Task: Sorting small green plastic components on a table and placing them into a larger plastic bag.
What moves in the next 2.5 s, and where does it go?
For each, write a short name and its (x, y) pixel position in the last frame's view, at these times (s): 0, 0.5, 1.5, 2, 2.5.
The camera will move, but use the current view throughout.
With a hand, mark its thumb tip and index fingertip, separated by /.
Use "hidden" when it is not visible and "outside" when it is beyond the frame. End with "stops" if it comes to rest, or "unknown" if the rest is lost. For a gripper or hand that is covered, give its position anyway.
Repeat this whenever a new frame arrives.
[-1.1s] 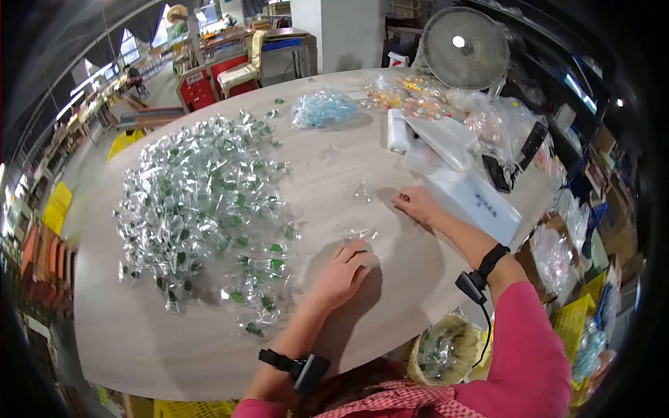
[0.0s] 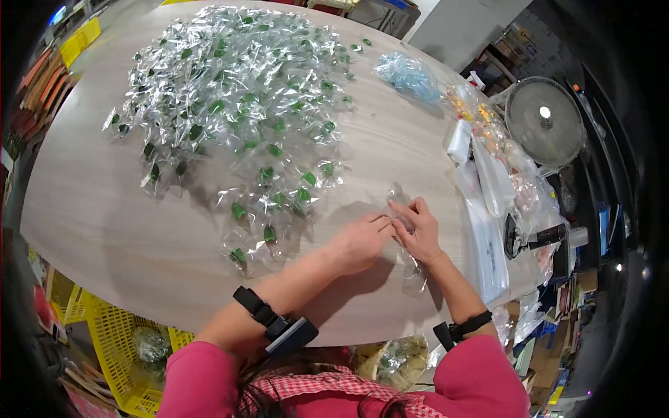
small clear empty plastic wrapper: (399, 209) (418, 202) (411, 258) (473, 323) (465, 329)
small clear empty plastic wrapper: (414, 274) (414, 274) (394, 252) (468, 318) (457, 324)
left hand: (379, 244)/(393, 232) (305, 173)/(314, 152) (397, 260)/(395, 256) (314, 196)/(325, 166) (357, 155)/(360, 147)
right hand: (391, 224)/(393, 205) (413, 204)/(417, 194) (406, 256)/(408, 251) (465, 317)/(466, 322) (456, 321)/(457, 327)

